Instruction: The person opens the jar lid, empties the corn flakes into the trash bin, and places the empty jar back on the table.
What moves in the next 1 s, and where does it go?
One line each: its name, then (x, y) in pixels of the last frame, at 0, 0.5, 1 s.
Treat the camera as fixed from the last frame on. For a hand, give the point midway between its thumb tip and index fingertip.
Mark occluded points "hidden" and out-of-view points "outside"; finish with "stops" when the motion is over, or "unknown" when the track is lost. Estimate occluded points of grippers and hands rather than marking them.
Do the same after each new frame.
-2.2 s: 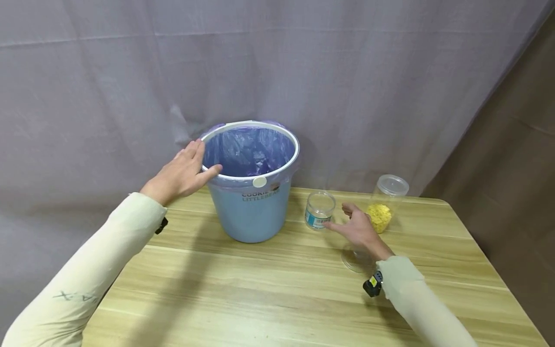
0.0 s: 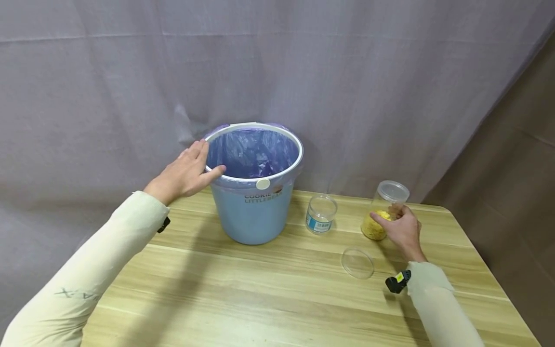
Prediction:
tall clear jar of corn flakes: (383, 212) (378, 211) (358, 221)
clear round screw lid: (393, 191) (388, 189) (367, 197)
right hand: (388, 210) (383, 211) (364, 218)

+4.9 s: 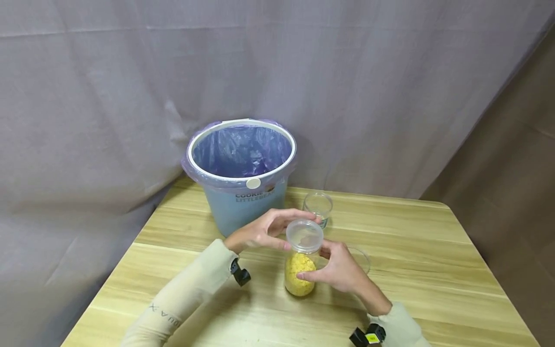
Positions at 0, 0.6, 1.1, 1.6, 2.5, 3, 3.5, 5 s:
tall clear jar of corn flakes: (303, 260) (301, 262) (303, 264) (302, 265) (302, 262) (303, 263) (304, 263) (325, 250)
clear round screw lid: (304, 234) (300, 238) (301, 239) (297, 240) (292, 240) (293, 241) (293, 240) (277, 269)
left hand: (313, 231) (311, 236) (309, 236) (305, 238) (307, 238) (303, 242) (305, 241) (287, 269)
right hand: (308, 258) (306, 260) (308, 262) (307, 262) (307, 260) (306, 262) (307, 261) (333, 252)

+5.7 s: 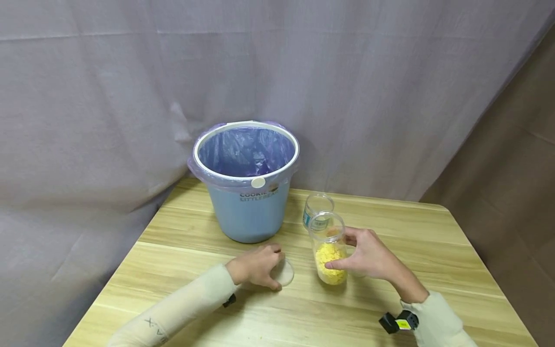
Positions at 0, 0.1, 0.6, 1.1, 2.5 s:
tall clear jar of corn flakes: (330, 250) (331, 248) (339, 232) (343, 206) (319, 137)
left hand: (290, 275) (291, 273) (258, 249) (209, 196) (228, 154)
right hand: (337, 251) (338, 250) (345, 236) (347, 208) (325, 139)

